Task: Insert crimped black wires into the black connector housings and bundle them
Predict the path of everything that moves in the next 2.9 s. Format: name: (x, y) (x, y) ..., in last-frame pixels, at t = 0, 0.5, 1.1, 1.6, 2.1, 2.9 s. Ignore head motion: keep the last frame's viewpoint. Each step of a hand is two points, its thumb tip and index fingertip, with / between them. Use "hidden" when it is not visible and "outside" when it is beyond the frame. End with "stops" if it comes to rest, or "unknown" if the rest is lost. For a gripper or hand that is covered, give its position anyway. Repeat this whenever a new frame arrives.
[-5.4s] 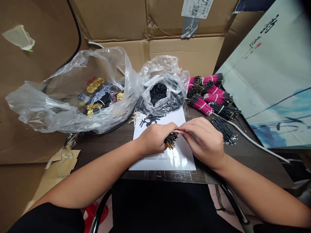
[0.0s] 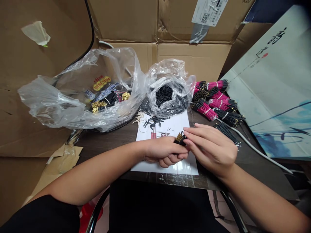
left hand: (190, 155)/(179, 157) (194, 144)/(178, 151) (187, 143)/(184, 149) (177, 143)/(179, 143) (175, 140)/(176, 139) (181, 142)/(180, 144)
right hand: (188, 143)/(185, 135) (178, 155)/(184, 130) (187, 147)/(187, 131) (188, 142)/(184, 137) (187, 146)/(186, 142) (194, 151)/(195, 149)

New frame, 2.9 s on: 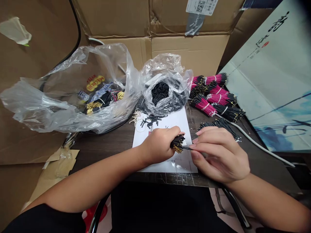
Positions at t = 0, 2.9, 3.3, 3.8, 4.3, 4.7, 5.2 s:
bundle of black wires with gold crimped terminals: (177, 143) (173, 135) (170, 131) (172, 136) (172, 139) (168, 139) (178, 166)
left hand: (179, 141)/(177, 143) (194, 141)/(176, 150) (178, 137)/(176, 142) (183, 142)/(178, 147) (183, 146)/(178, 151) (183, 138)/(178, 148) (180, 159)/(186, 160)
right hand: (192, 151)/(192, 149) (172, 152)/(180, 140) (172, 143)/(173, 128) (173, 145)/(169, 136) (171, 153)/(172, 135) (177, 164)/(188, 117) (148, 129)/(149, 125)

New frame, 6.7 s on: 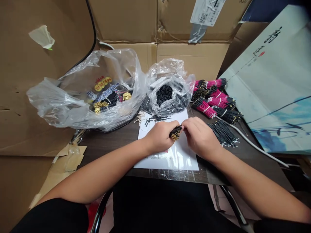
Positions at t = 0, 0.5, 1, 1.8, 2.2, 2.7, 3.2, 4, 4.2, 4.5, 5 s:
small black connector housings: hidden hidden hidden hidden hidden hidden hidden hidden (191, 131) (184, 136) (183, 137)
left hand: (181, 131)/(175, 136) (175, 133)/(179, 132) (176, 134)/(180, 132) (170, 136)/(177, 131) (171, 132)/(177, 129) (174, 130)/(177, 129) (178, 130)/(180, 130) (176, 134)/(182, 133) (174, 136)/(180, 135) (175, 136)/(178, 135) (173, 136)/(176, 135)
right hand: (185, 130)/(181, 130) (186, 130)/(183, 126) (187, 128)/(184, 124) (186, 127)/(184, 121) (182, 128)/(180, 124) (183, 127)/(180, 125) (181, 133)/(181, 123) (188, 129)/(187, 133) (193, 133)/(191, 134) (189, 141)/(186, 140) (188, 141)/(187, 142)

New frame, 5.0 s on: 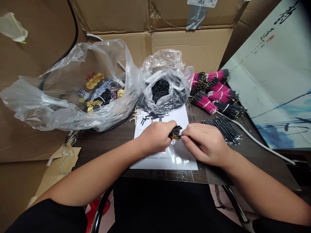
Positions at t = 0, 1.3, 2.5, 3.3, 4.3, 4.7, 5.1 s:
left hand: (170, 135)/(173, 134) (169, 136)/(172, 134) (173, 136)/(172, 137) (172, 136)/(172, 137) (183, 131)/(180, 135) (176, 132)/(177, 132) (168, 132)/(173, 130)
right hand: (185, 141)/(184, 142) (185, 137)/(184, 138) (185, 135)/(183, 136) (184, 135)/(183, 136) (186, 132)/(187, 135) (184, 130)/(183, 129) (190, 130)/(190, 130)

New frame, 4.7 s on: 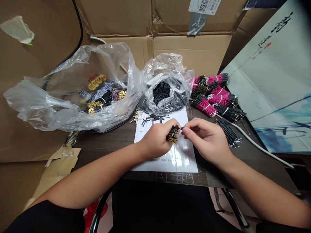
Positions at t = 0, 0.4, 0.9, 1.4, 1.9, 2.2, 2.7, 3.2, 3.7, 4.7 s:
bundle of black wires with gold crimped terminals: (173, 134) (172, 131) (174, 130) (174, 130) (175, 130) (175, 131) (174, 130) (175, 131) (175, 131) (183, 160)
small black connector housings: hidden (189, 130) (181, 133) (181, 134) (180, 134) (180, 134) (181, 132) (181, 132) hidden hidden
left hand: (177, 134)/(178, 134) (169, 134)/(174, 132) (167, 134)/(172, 128) (167, 134)/(171, 128) (167, 133)/(170, 129) (167, 134)/(170, 131) (167, 134)/(169, 132) (168, 134)/(170, 132) (168, 135)/(172, 126) (179, 156)/(183, 152)
right hand: (185, 132)/(184, 132) (191, 132)/(191, 132) (186, 138)/(187, 139) (185, 138)/(187, 140) (184, 138)/(188, 143) (184, 136)/(186, 140) (185, 136)/(184, 135) (184, 137)/(183, 136) (177, 145)/(177, 120) (172, 123)/(168, 120)

